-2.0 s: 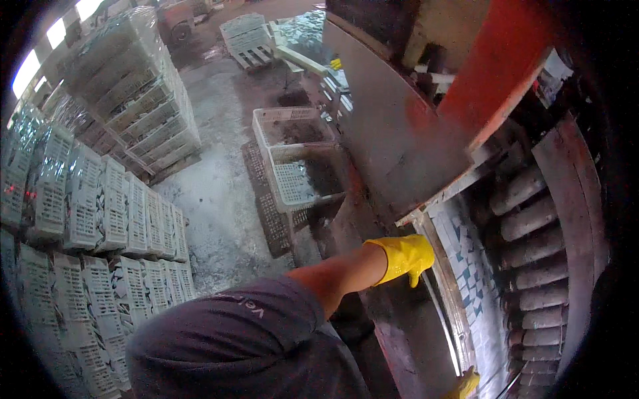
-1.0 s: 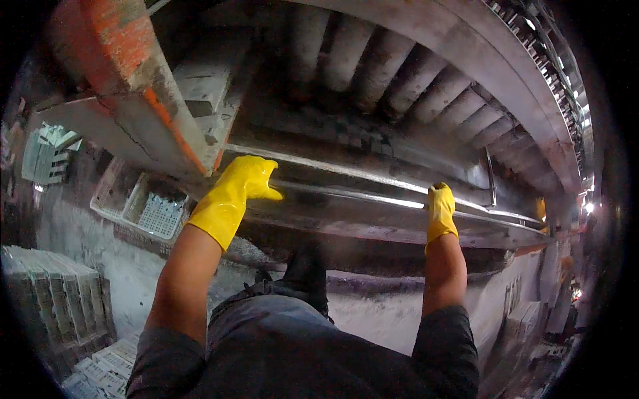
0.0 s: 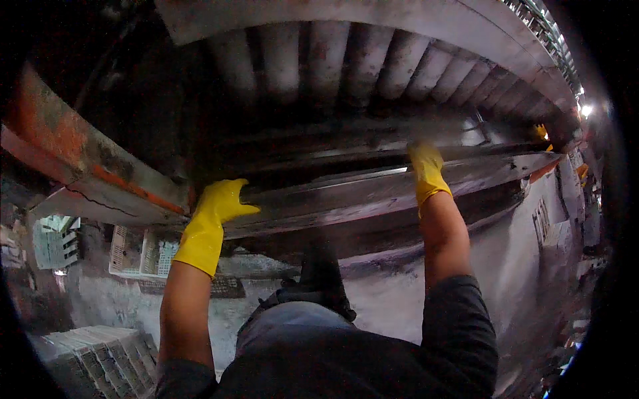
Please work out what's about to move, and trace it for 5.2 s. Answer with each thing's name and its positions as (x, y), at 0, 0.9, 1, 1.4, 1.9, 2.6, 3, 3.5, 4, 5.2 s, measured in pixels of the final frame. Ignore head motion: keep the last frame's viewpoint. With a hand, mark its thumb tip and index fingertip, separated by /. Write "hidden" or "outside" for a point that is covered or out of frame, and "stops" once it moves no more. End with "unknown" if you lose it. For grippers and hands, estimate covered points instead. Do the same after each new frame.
left hand: (255, 210)/(245, 180) (254, 212)/(246, 185) (253, 211)/(245, 182) (256, 212)/(249, 182) (261, 208)/(258, 180) (245, 151)/(235, 133) (226, 153)/(210, 144) (237, 162)/(220, 155) (326, 148)/(330, 127) (346, 149)/(342, 127)
right hand: (411, 143)/(417, 144) (415, 138)/(423, 138) (417, 138)/(426, 137) (422, 142)/(435, 144) (426, 145)/(438, 146) (424, 150)/(436, 152) stops

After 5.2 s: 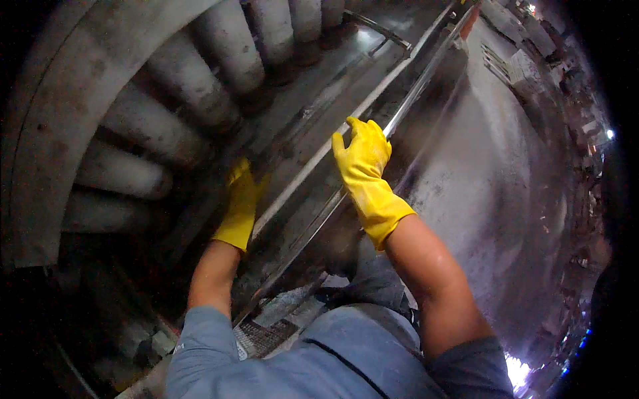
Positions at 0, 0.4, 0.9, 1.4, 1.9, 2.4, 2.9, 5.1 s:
left hand: (266, 175)/(246, 157) (262, 194)/(245, 177) (228, 304)/(214, 286) (200, 308)/(192, 303) (182, 305)/(175, 310) (179, 310)/(172, 315) (175, 312)/(169, 317) (186, 310)/(183, 317)
right hand: (336, 136)/(351, 121) (339, 135)/(351, 120) (337, 129)/(350, 113) (333, 125)/(347, 110) (324, 134)/(337, 122) (346, 115)/(358, 97) (364, 136)/(367, 121) (365, 112)/(371, 107)

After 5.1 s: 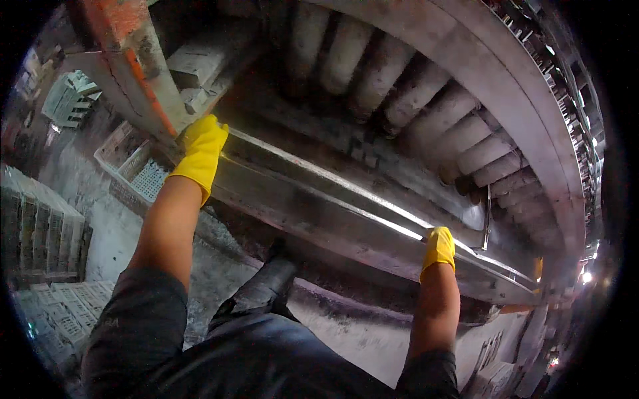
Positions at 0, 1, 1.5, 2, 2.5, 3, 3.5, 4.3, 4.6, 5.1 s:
right hand: (426, 239)/(430, 242) (429, 226)/(432, 233) (429, 219)/(433, 226) (430, 229)/(433, 236) (430, 236)/(432, 242) (430, 239)/(433, 244) (432, 241)/(434, 248) (437, 242)/(439, 247) (434, 239)/(434, 247) (431, 242)/(433, 247)

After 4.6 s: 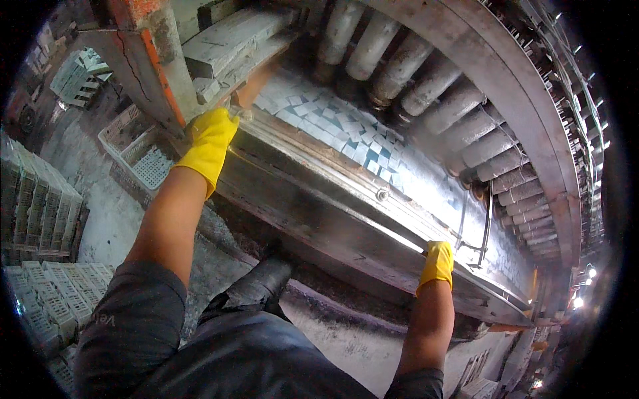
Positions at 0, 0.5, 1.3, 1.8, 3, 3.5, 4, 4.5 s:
left hand: (235, 119)/(223, 116) (234, 118)/(222, 113) (228, 116)/(216, 115) (227, 110)/(214, 108) (220, 107)/(206, 98) (225, 109)/(216, 109) (226, 108)/(217, 109) (220, 108)/(211, 107)
right hand: (429, 250)/(429, 258) (426, 252)/(428, 257) (417, 251)/(422, 251) (425, 242)/(428, 245) (420, 241)/(428, 242) stops

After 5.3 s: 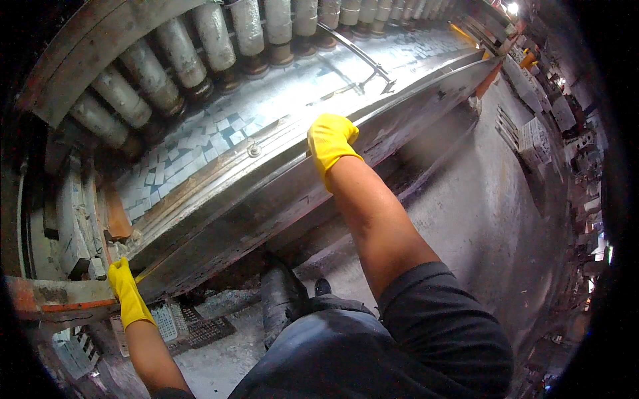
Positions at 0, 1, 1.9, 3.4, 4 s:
left hand: (121, 256)/(120, 261) (123, 254)/(122, 259) (122, 253)/(123, 260) (121, 246)/(118, 249) (309, 164)/(299, 141)
right hand: (316, 140)/(327, 132) (317, 139)/(326, 133) (318, 140)/(327, 129) (378, 263)/(376, 260) (402, 324)/(407, 325)

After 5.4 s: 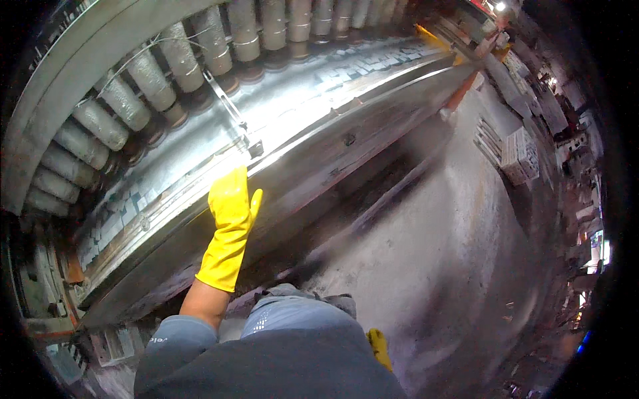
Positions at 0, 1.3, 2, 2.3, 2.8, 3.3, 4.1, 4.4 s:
left hand: (257, 191)/(244, 167) (355, 115)/(353, 89) (432, 82)/(431, 67) (432, 83)/(434, 66) (433, 76)/(433, 59) (446, 69)/(444, 56) (440, 63)/(438, 54) (444, 64)/(441, 56)
right hand: (370, 328)/(367, 330) (430, 287)/(426, 290) (476, 223)/(473, 224) (472, 222)/(469, 225) (494, 179)/(493, 181) (491, 184)/(488, 188) (481, 118)/(479, 121) (490, 140)/(489, 146)

